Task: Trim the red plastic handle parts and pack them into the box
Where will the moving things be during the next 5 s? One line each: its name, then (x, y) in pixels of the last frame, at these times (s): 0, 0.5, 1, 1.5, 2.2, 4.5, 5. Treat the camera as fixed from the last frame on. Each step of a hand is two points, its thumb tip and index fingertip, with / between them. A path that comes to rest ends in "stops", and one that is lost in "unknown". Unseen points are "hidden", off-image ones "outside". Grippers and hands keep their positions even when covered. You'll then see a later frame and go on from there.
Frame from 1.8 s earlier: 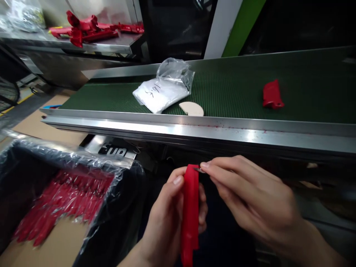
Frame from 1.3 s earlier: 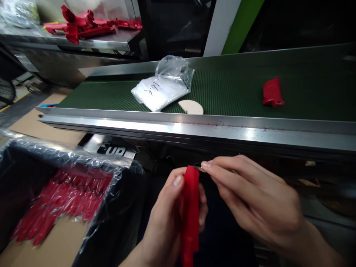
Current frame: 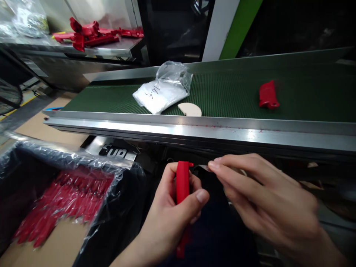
red plastic handle part: (182, 204) (187, 209) (186, 227) (191, 234) (190, 229) (140, 189) (141, 181)
metal trimming knife: (239, 171) (240, 175) (238, 181) (244, 171) (238, 177) (222, 104) (228, 98)
left hand: (208, 186)/(194, 181) (214, 197)/(199, 190) (204, 194)/(208, 193) (206, 197)/(212, 192) (187, 185)/(222, 225) (132, 166)/(141, 158) unknown
right hand: (231, 181)/(212, 167) (227, 187)/(208, 175) (228, 192)/(211, 181) (233, 185)/(218, 172) (230, 191)/(212, 183) (205, 99)/(209, 99) (165, 92)/(168, 89)

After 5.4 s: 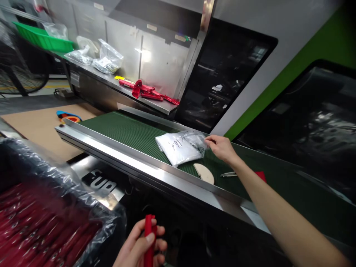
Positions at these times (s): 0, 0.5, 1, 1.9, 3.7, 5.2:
red plastic handle part: (177, 242) (187, 231) (181, 255) (201, 263) outside hidden
red plastic handle part: (261, 176) (261, 176) (261, 176) (261, 176) hidden (267, 183)
small clear plastic bag: (200, 142) (204, 204) (200, 252) (204, 243) outside hidden
right hand: (203, 140)/(204, 142) (212, 208)/(209, 218) (208, 261)/(205, 246) outside/(201, 264) unknown

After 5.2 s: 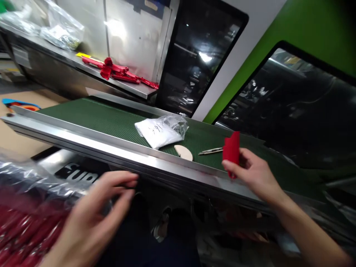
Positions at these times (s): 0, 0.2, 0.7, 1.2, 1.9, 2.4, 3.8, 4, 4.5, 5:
red plastic handle part: (231, 154) (170, 190) (117, 228) (112, 222) (120, 214) (119, 207) (166, 215) (186, 217) (197, 233) (216, 220)
small clear plastic bag: hidden hidden hidden hidden (174, 128) (175, 128) (182, 213) (192, 216) (193, 227) (180, 203)
left hand: (134, 200)/(130, 179) (181, 195)/(166, 165) (129, 203)/(124, 186) (113, 207)/(113, 191) (109, 205)/(111, 191) (104, 203)/(105, 191) (176, 214)/(168, 206) (175, 224)/(176, 203) (182, 243)/(191, 204) (173, 204)/(172, 206)
right hand: (222, 161)/(225, 154) (172, 219)/(164, 201) (169, 131)/(171, 130) (171, 131)/(174, 132) (172, 133)/(175, 133) (173, 133)/(176, 134) (185, 216)/(185, 214) (187, 218)/(184, 207) (212, 237)/(198, 239) (235, 242)/(233, 238)

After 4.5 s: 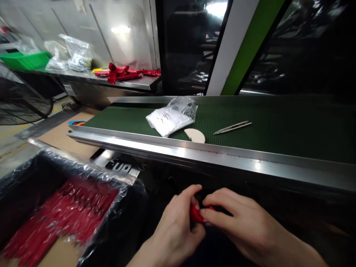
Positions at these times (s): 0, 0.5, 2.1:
red plastic handle part: (197, 214) (222, 203) (193, 203)
small clear plastic bag: (199, 208) (188, 185) (179, 189)
left hand: (193, 220)/(199, 186) (184, 186)/(183, 187) (188, 203)/(192, 204)
right hand: (219, 219)/(200, 219) (249, 227)/(244, 223) (207, 216)/(194, 208)

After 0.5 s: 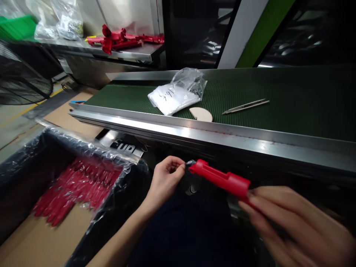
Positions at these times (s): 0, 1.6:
red plastic handle part: (225, 182) (195, 181)
small clear plastic bag: (190, 164) (181, 168)
left hand: (185, 166)/(185, 167) (189, 181)/(194, 182)
right hand: (253, 206)/(249, 202) (208, 194)/(195, 186)

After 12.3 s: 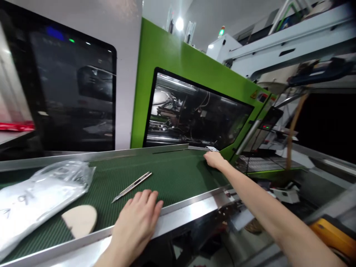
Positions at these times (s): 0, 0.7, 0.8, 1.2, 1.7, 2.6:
metal trimming knife: (132, 186) (132, 186) (132, 186) (132, 186) (141, 191) outside
red plastic handle part: hidden (136, 204) outside hidden hidden outside
left hand: (159, 202)/(159, 196) outside outside unknown
right hand: (204, 163)/(205, 157) (135, 241)/(127, 230) unknown

